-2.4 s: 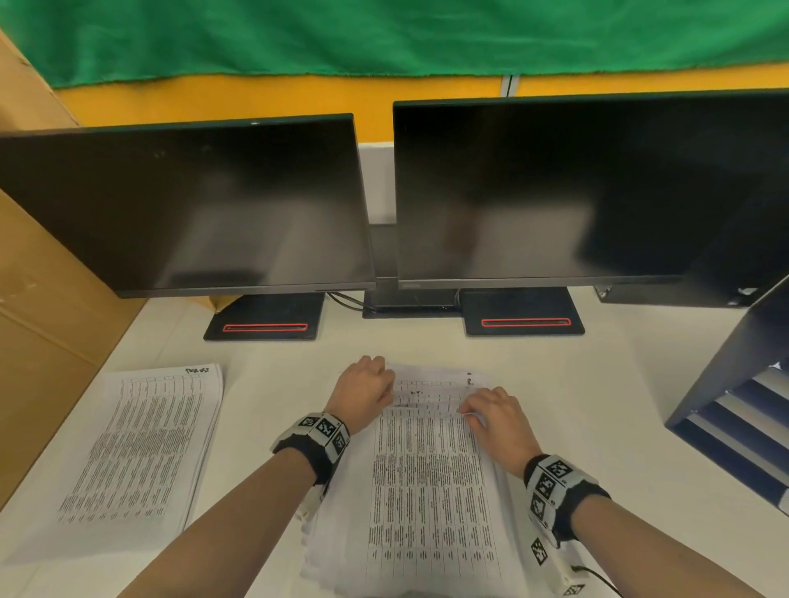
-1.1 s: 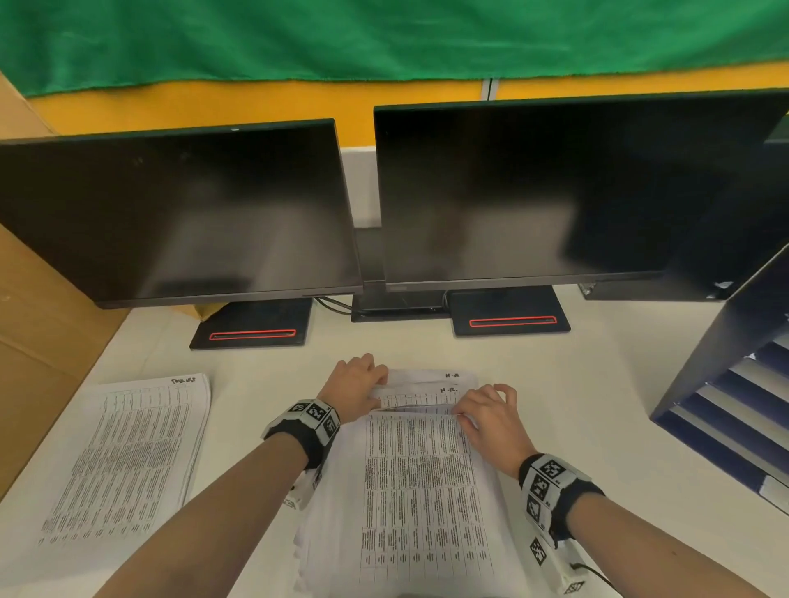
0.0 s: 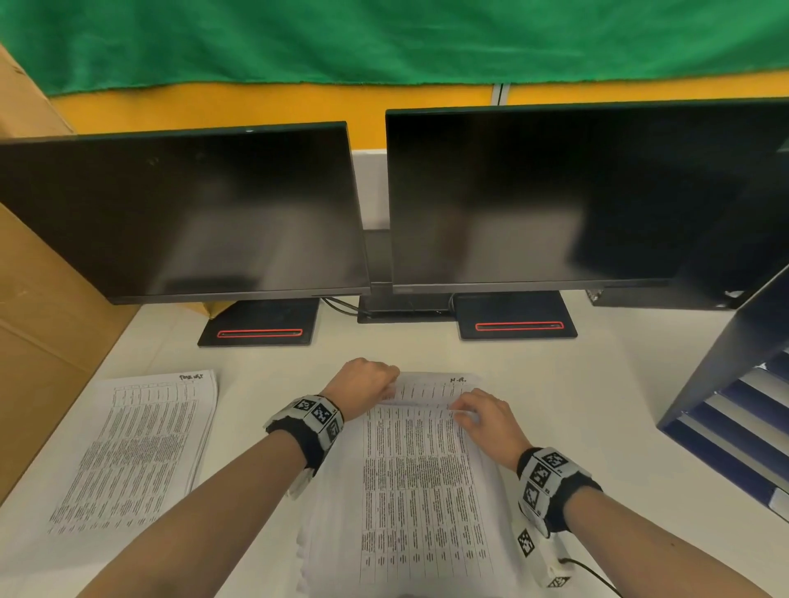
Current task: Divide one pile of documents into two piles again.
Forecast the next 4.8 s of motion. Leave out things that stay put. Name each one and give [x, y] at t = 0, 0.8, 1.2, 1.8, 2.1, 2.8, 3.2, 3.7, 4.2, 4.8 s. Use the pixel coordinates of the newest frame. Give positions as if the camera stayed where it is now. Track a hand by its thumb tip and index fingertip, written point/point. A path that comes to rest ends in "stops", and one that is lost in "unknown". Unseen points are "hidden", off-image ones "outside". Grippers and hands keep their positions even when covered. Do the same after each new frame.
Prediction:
large pile of printed documents: [413, 493] [407, 529] [412, 499] [414, 494] stops
printed sheet of paper: hidden [384, 407] [409, 475] hidden hidden hidden hidden hidden hidden hidden
left hand: [397, 382]/[386, 380] [336, 310]/[339, 319] [375, 383]/[377, 387] [397, 365]/[397, 379] [405, 389]/[404, 380] [395, 382]/[404, 382] [405, 389]/[398, 394] [416, 402]/[413, 405] [402, 394]/[396, 393] [309, 203]/[316, 205]
right hand: [456, 413]/[450, 413] [460, 404]/[451, 407] [459, 379]/[441, 399] [451, 434]/[448, 428] [455, 432]/[452, 431] [457, 422]/[448, 412] [456, 426]/[450, 415] [462, 424]/[458, 414] [460, 424]/[454, 416] [474, 408]/[460, 415]

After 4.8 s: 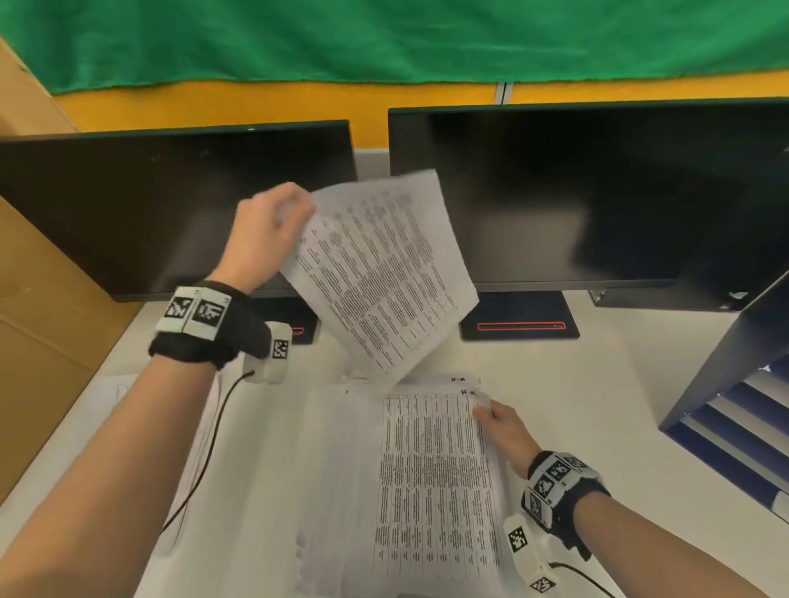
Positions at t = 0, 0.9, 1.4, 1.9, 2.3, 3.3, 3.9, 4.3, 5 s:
printed sheet of paper: [376, 274] [415, 480] hidden hidden hidden hidden hidden hidden hidden
printed sheet of paper: hidden hidden hidden hidden hidden hidden [424, 376] [371, 290] [398, 481]
left hand: [312, 201]/[319, 204] [388, 380]/[391, 384] [399, 369]/[398, 380] [401, 391]/[403, 387] [401, 379]/[397, 382] [395, 379]/[391, 374] [390, 355]/[397, 343] [293, 211]/[299, 223] [373, 373]/[375, 386]
right hand: [475, 408]/[462, 415] [470, 393]/[454, 402] [458, 432]/[453, 423] [458, 428]/[458, 416] [462, 425]/[458, 415] [458, 421]/[455, 411] [458, 412]/[453, 398] [457, 413]/[453, 403] [462, 386]/[449, 391]

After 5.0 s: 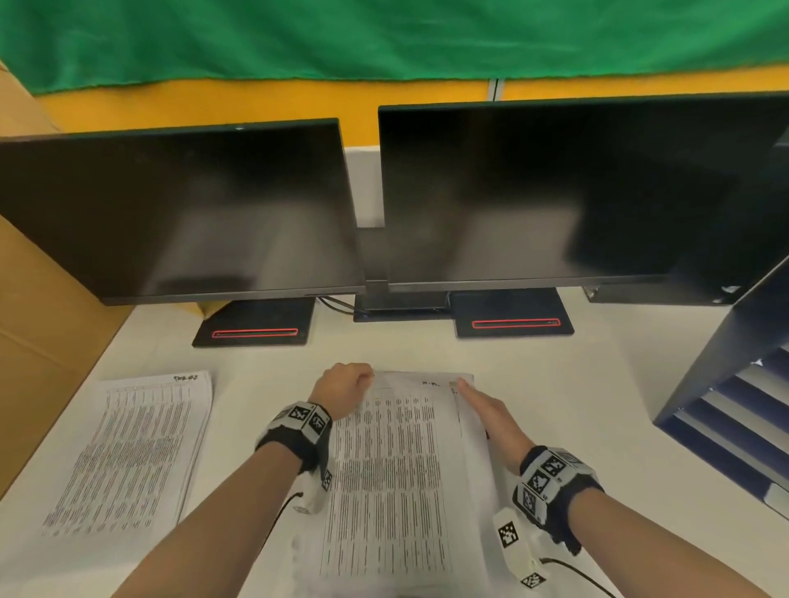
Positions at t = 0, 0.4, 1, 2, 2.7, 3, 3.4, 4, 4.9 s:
printed sheet of paper: hidden hidden hidden hidden hidden [422, 381] [375, 290] [415, 466] hidden
left hand: [368, 374]/[370, 387] [371, 362]/[371, 373] [369, 387]/[387, 387] [370, 388]/[376, 384] [402, 386]/[399, 383] [390, 364]/[387, 362] [320, 225]/[324, 224] [369, 367]/[372, 378] [383, 376]/[389, 368]
right hand: [457, 385]/[444, 390] [449, 430]/[438, 417] [451, 436]/[440, 426] [448, 431]/[442, 420] [450, 429]/[444, 418] [450, 422]/[444, 413] [458, 403]/[445, 400] [463, 388]/[442, 401] [452, 435]/[440, 424]

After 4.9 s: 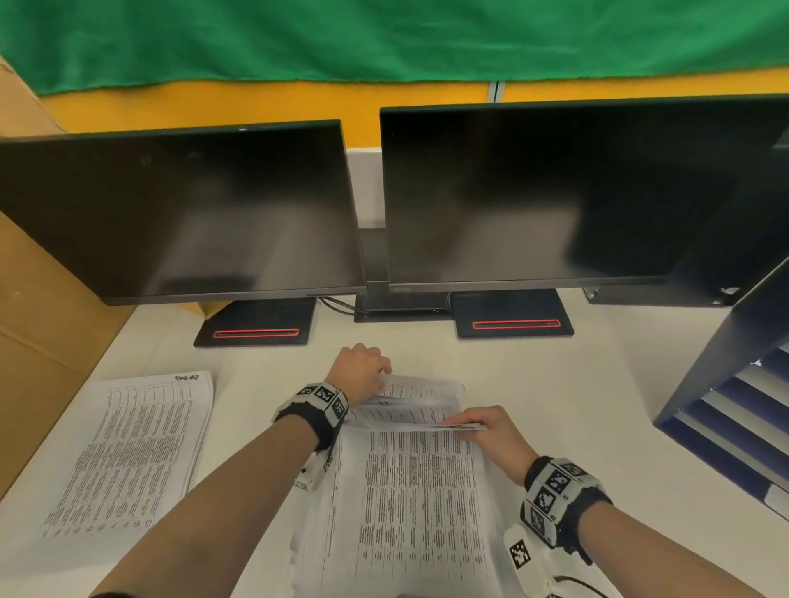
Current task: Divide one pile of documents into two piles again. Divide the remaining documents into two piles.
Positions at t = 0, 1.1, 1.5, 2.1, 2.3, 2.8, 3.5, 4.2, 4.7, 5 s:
large pile of printed documents: [404, 499] [403, 497] [405, 480] [405, 480] [405, 480] [405, 480] [405, 480] [405, 480] [405, 480] [416, 471]
bundle of documents marked H.R.: hidden [417, 488] [425, 408] [419, 300] [419, 299] [410, 297] [568, 436] [597, 441] stops
left hand: [383, 377]/[390, 368] [375, 376]/[370, 383] [374, 329]/[366, 327] [381, 280]/[364, 265] [369, 274]/[354, 264] [371, 308]/[370, 301] [424, 443]/[423, 388] [417, 453]/[418, 390] [405, 403]/[420, 380] [424, 378]/[424, 380]
right hand: [452, 435]/[441, 425] [453, 421]/[443, 408] [478, 353]/[469, 343] [464, 270]/[468, 261] [465, 271]/[465, 265] [446, 323]/[448, 303] [623, 427]/[632, 417] [529, 454]/[538, 420] [450, 411]/[465, 409] [457, 396]/[476, 404]

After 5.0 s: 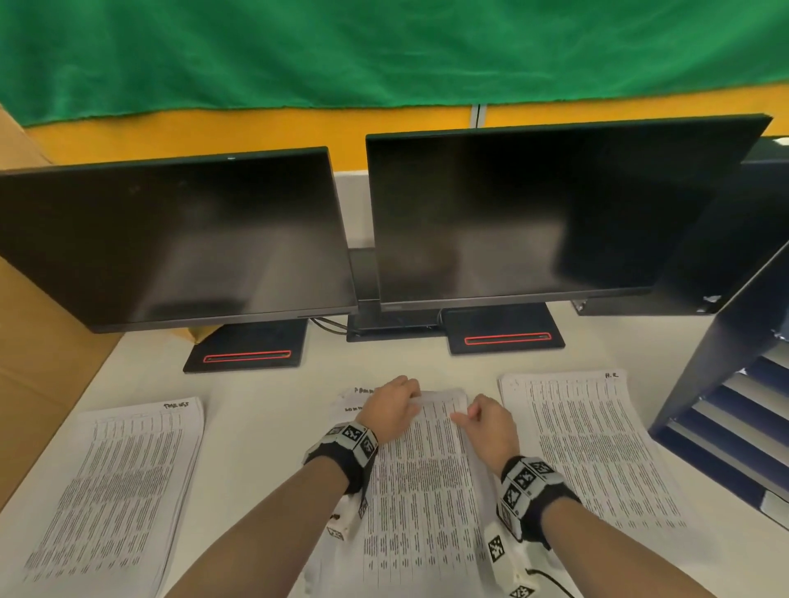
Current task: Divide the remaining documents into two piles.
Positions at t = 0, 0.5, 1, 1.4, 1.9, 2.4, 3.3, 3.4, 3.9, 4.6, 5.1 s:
large pile of printed documents: [413, 493] [422, 499] [427, 514] [424, 512] [424, 509] [422, 518] [426, 509] [424, 508] [425, 509] [421, 517] [420, 514]
printed sheet of paper: hidden hidden hidden hidden hidden hidden hidden hidden [391, 382] [398, 483] hidden
left hand: [418, 397]/[418, 398] [352, 408]/[360, 401] [351, 407]/[358, 401] [362, 404]/[359, 404] [375, 405]/[378, 410] [357, 434]/[344, 403] [352, 416]/[343, 412] [348, 407]/[343, 411] [341, 348]/[345, 354] [346, 378]/[350, 382] [348, 396]/[358, 399]
right hand: [452, 414]/[471, 421] [465, 408]/[469, 424] [489, 436]/[475, 440] [473, 425]/[465, 429] [469, 427]/[463, 425] [470, 444]/[460, 440] [476, 431]/[469, 433] [474, 428]/[470, 426] [475, 430]/[478, 442] [472, 409]/[462, 415] [467, 440]/[459, 437]

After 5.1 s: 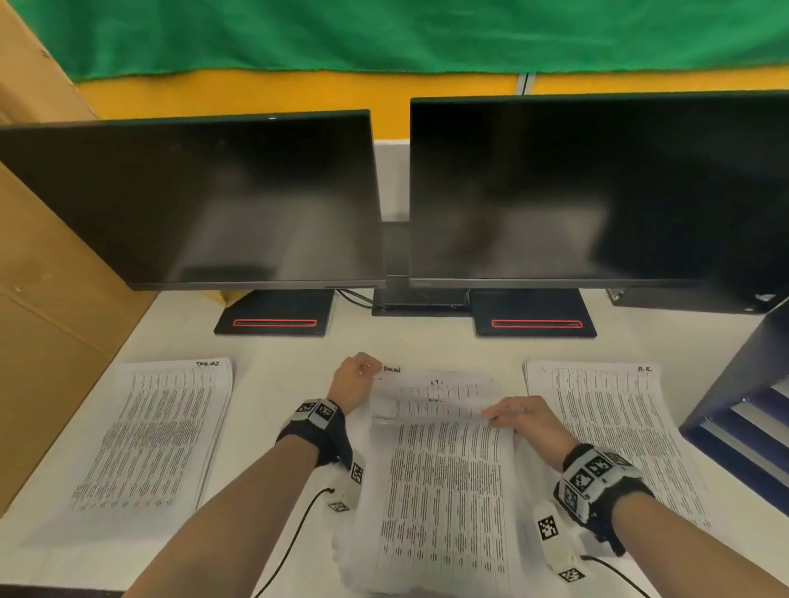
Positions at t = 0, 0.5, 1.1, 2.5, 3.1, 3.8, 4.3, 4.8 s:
printed sheet of paper: hidden hidden hidden [392, 348] [445, 479] hidden hidden hidden
left hand: [373, 369]/[382, 373] [392, 383]/[386, 381] [395, 359]/[402, 373] [325, 252]/[326, 259] [400, 377]/[403, 384] [388, 389]/[379, 385] [396, 374]/[401, 373] [403, 386]/[399, 391]
right hand: [489, 421]/[482, 418] [489, 423]/[481, 416] [495, 416]/[487, 409] [492, 404]/[484, 402] [487, 396]/[477, 395] [494, 420]/[481, 412] [499, 408]/[494, 399] [496, 412]/[485, 407]

